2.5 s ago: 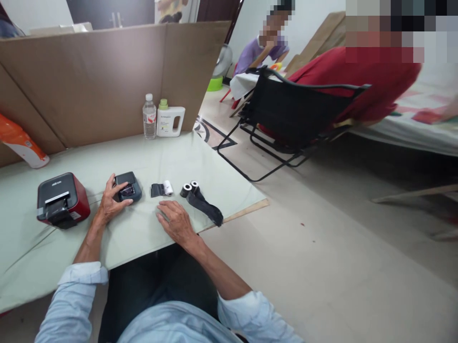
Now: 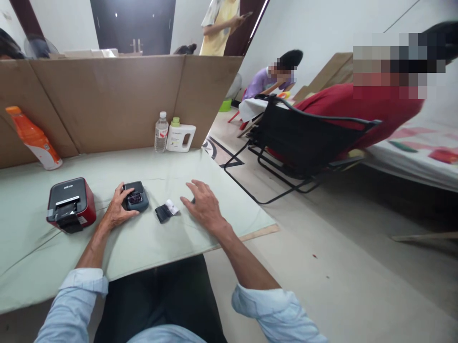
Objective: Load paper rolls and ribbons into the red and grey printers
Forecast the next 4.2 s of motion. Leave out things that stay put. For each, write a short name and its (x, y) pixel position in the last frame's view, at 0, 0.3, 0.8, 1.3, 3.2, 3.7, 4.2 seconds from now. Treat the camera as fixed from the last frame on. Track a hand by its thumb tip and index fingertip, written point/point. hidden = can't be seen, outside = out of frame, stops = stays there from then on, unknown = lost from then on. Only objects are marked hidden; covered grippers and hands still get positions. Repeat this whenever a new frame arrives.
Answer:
red and black printer: (72, 205) (72, 205) (72, 205) (72, 205) (79, 204) (128, 195) (128, 196)
small grey printer: (135, 196) (135, 197) (138, 193) (166, 182) stops
grey roll with long black ribbon: (68, 215) (68, 215) (68, 215) (68, 215) (78, 214) (128, 205) (129, 205)
left hand: (138, 212)/(133, 190) (136, 212)/(133, 189) (140, 208)/(134, 183) (166, 197)/(160, 173) (78, 212)/(71, 206) (134, 217)/(119, 190) (125, 216)/(114, 194)
right hand: (182, 198)/(182, 186) (140, 212)/(141, 193) (145, 206)/(145, 188) (169, 192)/(168, 177) unknown

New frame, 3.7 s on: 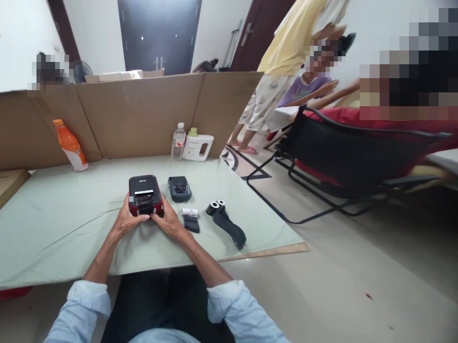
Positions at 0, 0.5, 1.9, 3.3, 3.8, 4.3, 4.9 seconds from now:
grey roll with long black ribbon: (145, 204) (146, 205) (144, 207) (143, 206) (142, 189) (143, 181) (194, 171)
left hand: (150, 215)/(137, 190) (142, 214)/(133, 194) (133, 213)/(132, 201) (131, 211)/(134, 198) (138, 188)/(139, 193) (145, 191)/(145, 185) (179, 176)/(180, 177)
right hand: (152, 213)/(154, 192) (151, 217)/(156, 194) (151, 214)/(156, 193) (150, 214)/(155, 193) (148, 204)/(154, 184) (149, 180)/(142, 181) (225, 168)/(225, 178)

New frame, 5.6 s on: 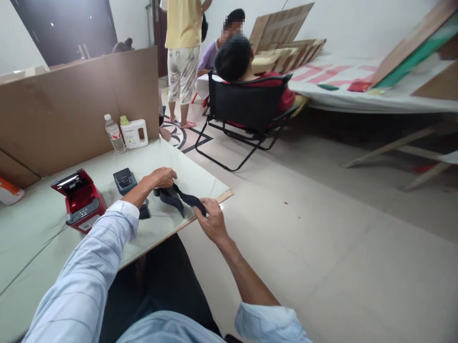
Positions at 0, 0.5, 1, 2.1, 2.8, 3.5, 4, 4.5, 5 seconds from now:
red and black printer: (84, 203) (84, 203) (84, 203) (84, 203) (84, 203) (84, 203) (84, 203) (84, 203) (83, 216)
black ribbon roll with white core: (157, 191) (157, 187) (151, 195) (83, 212) (88, 210) (87, 207) (88, 213) (88, 222) (89, 224)
left hand: (170, 183)/(176, 181) (156, 192)/(159, 179) (149, 197)/(158, 189) (76, 213)/(79, 206) (81, 214)/(86, 212) (82, 214)/(84, 216) (81, 216)/(87, 214) (63, 207)/(63, 192) (69, 217)/(70, 202)
right hand: (196, 206)/(193, 206) (195, 215)/(196, 204) (173, 218)/(184, 195) (99, 216)/(90, 215) (96, 207)/(87, 208) (89, 200)/(85, 203) (90, 209)/(85, 212) (99, 223)/(89, 225) (101, 223)/(88, 224)

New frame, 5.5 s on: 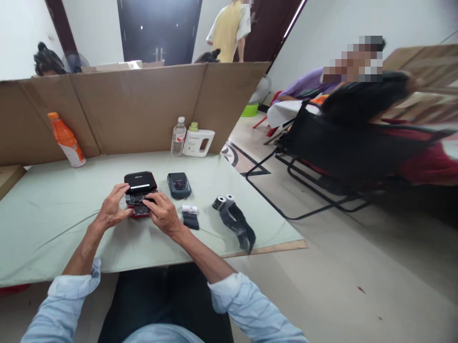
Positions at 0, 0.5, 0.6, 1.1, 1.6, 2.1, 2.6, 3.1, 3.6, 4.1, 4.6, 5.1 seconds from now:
left hand: (130, 208)/(132, 187) (138, 210)/(131, 189) (138, 210)/(132, 189) (139, 209)/(132, 191) (142, 212)/(128, 188) (141, 213)/(127, 188) (142, 212)/(131, 188) (140, 208)/(128, 186) (142, 209)/(129, 187) stops
right hand: (150, 206)/(140, 203) (145, 205)/(149, 184) (145, 206)/(150, 184) (145, 208)/(152, 185) (144, 212)/(155, 188) stops

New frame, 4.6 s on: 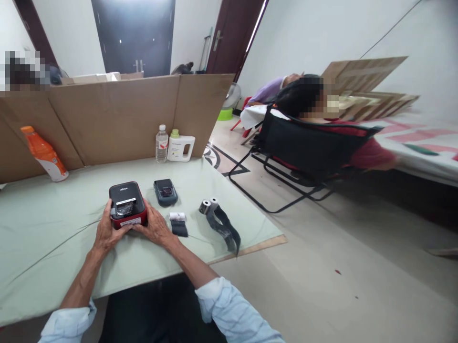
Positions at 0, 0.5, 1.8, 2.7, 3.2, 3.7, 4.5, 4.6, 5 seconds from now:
left hand: (130, 224)/(110, 199) (131, 225)/(109, 199) (133, 227)/(110, 201) (132, 229)/(115, 204) (131, 229)/(114, 203) (129, 226)/(108, 202) (116, 244)/(112, 215) (112, 248)/(111, 219) (93, 253)/(101, 230)

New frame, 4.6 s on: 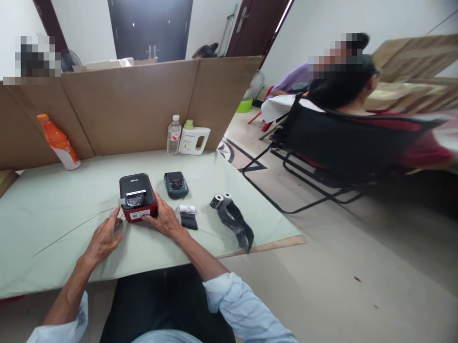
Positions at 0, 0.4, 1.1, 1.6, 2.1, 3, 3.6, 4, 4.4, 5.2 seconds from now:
red and black printer: (137, 196) (140, 196) (138, 197) (139, 197) (139, 198) (89, 199) (93, 197) stops
left hand: (122, 233)/(121, 206) (104, 236)/(111, 216) (141, 220)/(126, 189) (142, 219)/(123, 191) (142, 221)/(123, 192) (93, 220)/(80, 207) (152, 218)/(154, 211) (170, 198)/(171, 183) (177, 195)/(170, 171) (176, 208)/(182, 202)
right hand: (142, 216)/(151, 189) (143, 216)/(152, 190) (144, 215)/(151, 190) (143, 216)/(152, 191) (144, 216)/(152, 191) (99, 218)/(103, 192) (188, 216)/(187, 205) (189, 219)/(192, 206) stops

